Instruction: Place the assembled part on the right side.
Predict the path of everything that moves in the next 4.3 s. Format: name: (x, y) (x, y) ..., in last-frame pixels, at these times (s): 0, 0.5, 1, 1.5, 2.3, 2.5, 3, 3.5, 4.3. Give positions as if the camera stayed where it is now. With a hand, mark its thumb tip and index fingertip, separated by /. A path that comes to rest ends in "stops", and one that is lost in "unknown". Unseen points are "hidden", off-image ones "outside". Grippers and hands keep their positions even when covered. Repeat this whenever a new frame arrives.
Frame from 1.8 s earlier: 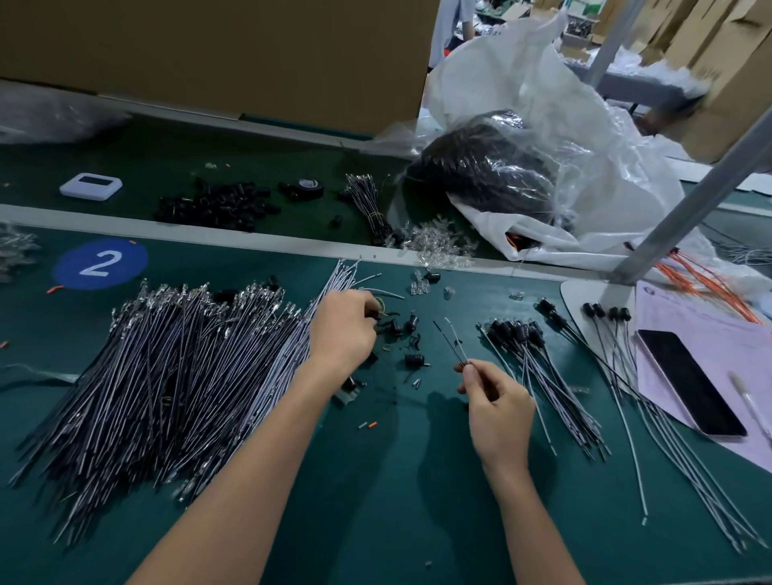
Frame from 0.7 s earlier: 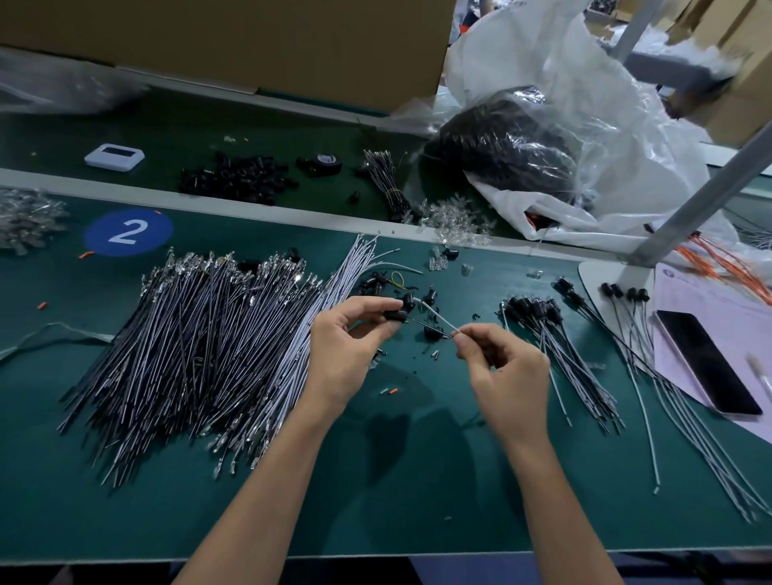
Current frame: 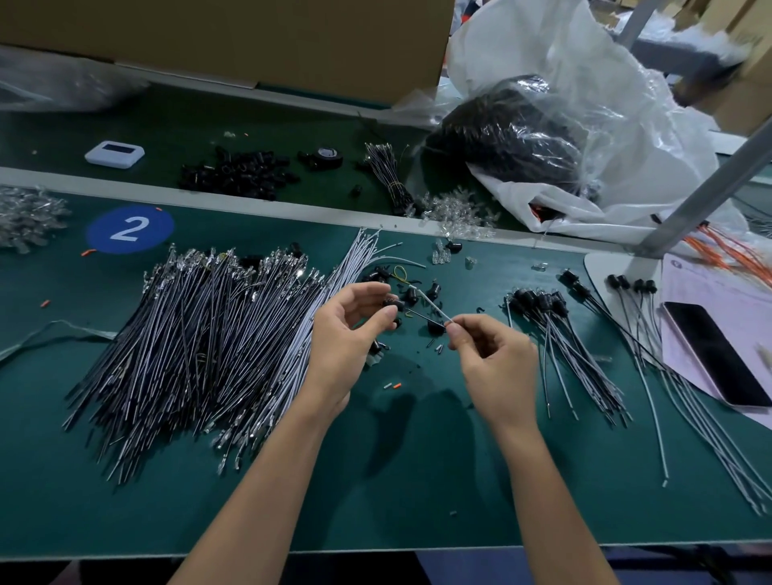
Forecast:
black plastic socket: (392, 302) (390, 300) (377, 295) (379, 297) (382, 295) (385, 298) (397, 304) (410, 302) (457, 295)
white and black wire pair: (446, 322) (436, 318) (427, 316) (421, 317) (412, 308) (408, 306) (503, 343) (382, 290) (299, 259)
left hand: (394, 310)/(391, 289) (396, 310)/(392, 291) (372, 295)/(370, 287) (378, 298)/(371, 289) (385, 304)/(379, 287) (388, 306)/(381, 289) (392, 306)/(394, 297) (351, 271)/(355, 267) (134, 215)/(143, 216)
right hand: (449, 324)/(445, 327) (435, 320)/(432, 323) (430, 314)/(425, 311) (428, 321)/(424, 320) (420, 305)/(421, 321) (416, 308)/(416, 310) (403, 309)/(403, 299) (402, 308)/(408, 296) (445, 305)/(452, 293)

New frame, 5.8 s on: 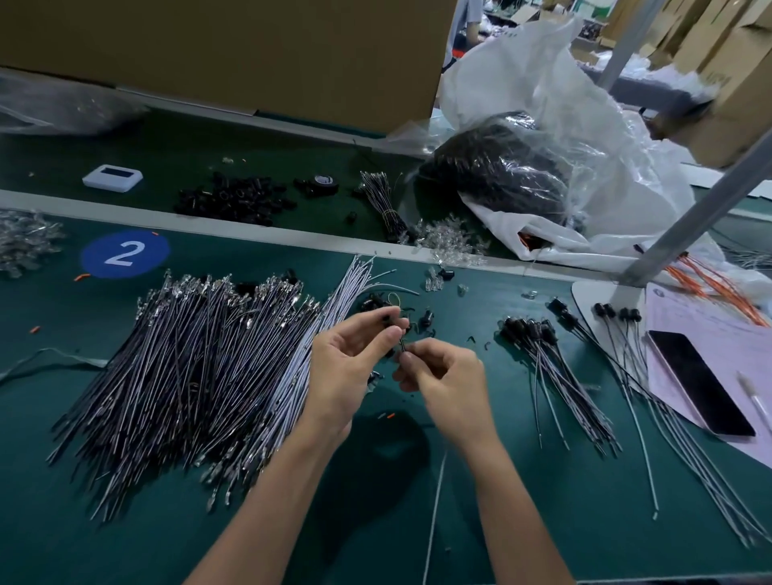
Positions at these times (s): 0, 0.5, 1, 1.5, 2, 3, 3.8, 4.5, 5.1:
black plastic socket: (393, 323) (397, 333) (392, 345) (392, 339) (394, 344) (396, 345) (397, 347) (399, 348) (405, 351)
white and black wire pair: (440, 470) (440, 473) (435, 478) (438, 474) (440, 474) (411, 461) (415, 462) (416, 460) (413, 467)
left hand: (400, 331)/(398, 308) (408, 345)/(408, 327) (393, 332)/(393, 319) (388, 331)/(389, 319) (393, 333)/(388, 319) (390, 330)/(394, 320) (388, 331)/(394, 324) (393, 337)/(398, 328) (404, 343)/(408, 330)

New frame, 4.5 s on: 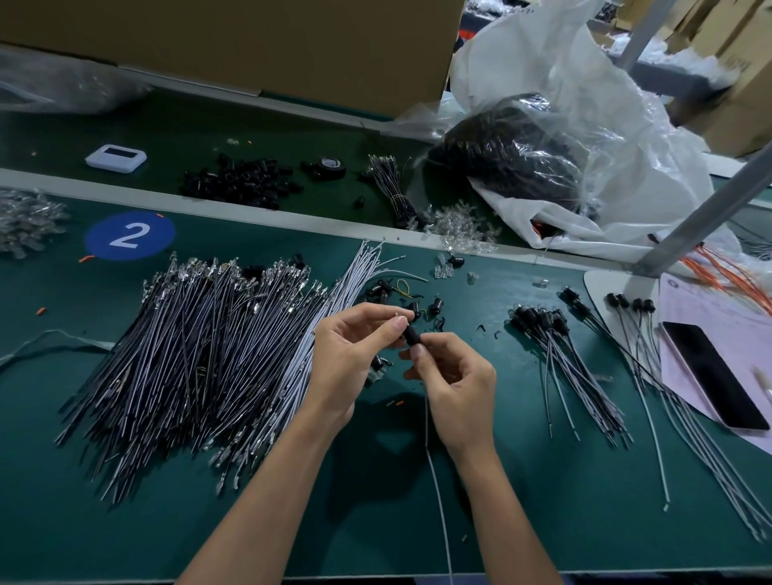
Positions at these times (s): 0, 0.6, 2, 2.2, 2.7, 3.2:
black plastic socket: (410, 335) (417, 338) (387, 304) (375, 296) (387, 297) (406, 310)
white and black wire pair: (427, 449) (424, 455) (414, 442) (356, 439) (351, 442) (349, 448)
left hand: (404, 323)/(410, 315) (416, 330)/(420, 317) (399, 319)/(404, 301) (380, 306)/(388, 302) (390, 310)/(392, 291) (406, 321)/(398, 311)
right hand: (415, 346)/(408, 343) (414, 349)/(411, 352) (390, 348)/(389, 355) (445, 313)/(436, 323) (442, 268)/(437, 266) (410, 293)/(421, 295)

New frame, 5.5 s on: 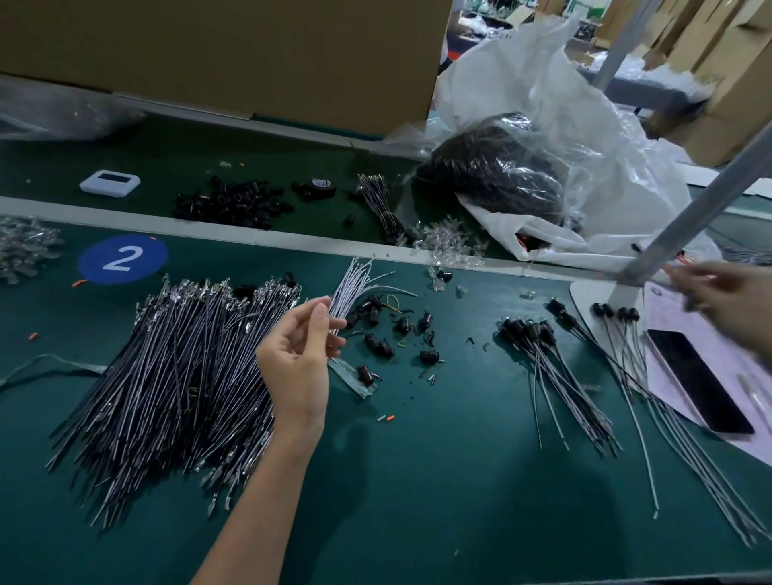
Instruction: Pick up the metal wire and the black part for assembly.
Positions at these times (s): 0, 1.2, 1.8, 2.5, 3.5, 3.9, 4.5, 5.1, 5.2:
white wire with metal terminal: hidden (368, 309) (426, 376) (528, 437) (454, 447) (465, 457) (492, 455) (460, 465) (460, 462)
short black wire: hidden hidden hidden (357, 390) (431, 378) (437, 387) (460, 352) (400, 344) (401, 344)
black plastic socket: (382, 349) (382, 349) (382, 349) (382, 349) (382, 349) (382, 349) (383, 346) (408, 339) (408, 337)
left hand: (321, 309)/(331, 303) (365, 331)/(357, 331) (402, 423)/(396, 424) (379, 404)/(375, 398) (422, 376)/(434, 378) (421, 397)/(447, 399) (393, 346)/(384, 329) (417, 352)/(416, 328) (416, 350)/(417, 326)
right hand: (672, 269)/(672, 272) (371, 292)/(362, 298) (480, 257)/(468, 252) (546, 272)/(533, 259) (415, 331)/(413, 335) (417, 329)/(413, 338) (464, 352)/(457, 350) (419, 349)/(413, 349) (423, 345)/(417, 345)

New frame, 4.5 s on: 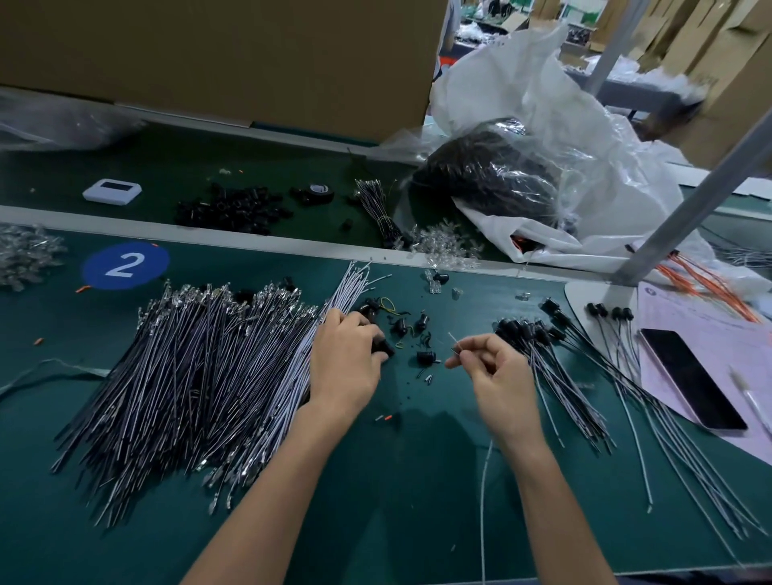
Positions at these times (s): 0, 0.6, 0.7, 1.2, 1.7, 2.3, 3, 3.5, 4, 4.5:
white wire with metal terminal: (489, 452) (457, 462) (457, 459) (473, 447) (471, 450) (455, 471) (437, 455) (447, 458) stops
short black wire: (456, 352) (397, 345) (398, 344) (428, 336) (428, 340) (412, 339) (402, 334) (403, 338) stops
black plastic socket: (381, 347) (405, 339) (405, 337) (397, 333) (400, 337) (403, 336) (389, 331) (395, 337) (380, 326) (386, 329)
left hand: (391, 347)/(382, 331) (414, 353)/(413, 328) (413, 350)/(413, 327) (400, 340)/(404, 326) (403, 344)/(408, 327) (409, 353)/(404, 325) (383, 337)/(385, 318) (386, 339)/(390, 329) (371, 331)/(375, 318) (377, 333)/(384, 322)
right hand: (460, 352)/(453, 350) (415, 350)/(409, 350) (419, 345)/(413, 345) (447, 329)/(441, 328) (440, 333)/(434, 332) (420, 336)/(415, 334) (412, 339)/(408, 337) (408, 343)/(406, 342) (415, 343)/(412, 340) (413, 339)/(411, 338)

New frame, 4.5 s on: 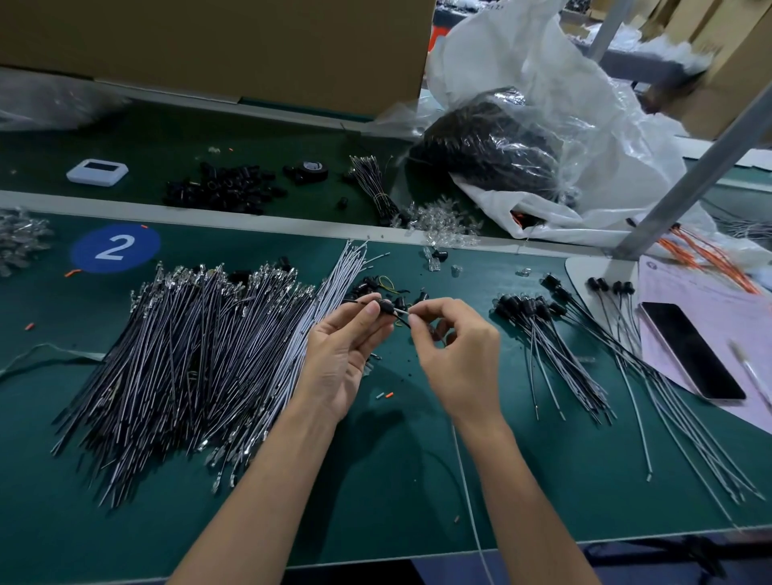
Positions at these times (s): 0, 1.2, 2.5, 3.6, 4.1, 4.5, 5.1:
white wire with metal terminal: (455, 434) (438, 433) (450, 434) (446, 436) (461, 439) (471, 453) (473, 460)
short black wire: (403, 320) (362, 303) (363, 305) (372, 310) (370, 304) (375, 307) (376, 309)
black plastic socket: (386, 306) (391, 309) (392, 309) (400, 316) stops
left hand: (377, 311)/(384, 299) (381, 312)/(378, 304) (386, 313)/(378, 305) (396, 319)/(389, 310) (391, 314)/(385, 305) (397, 318)/(390, 309) (399, 317)/(385, 297)

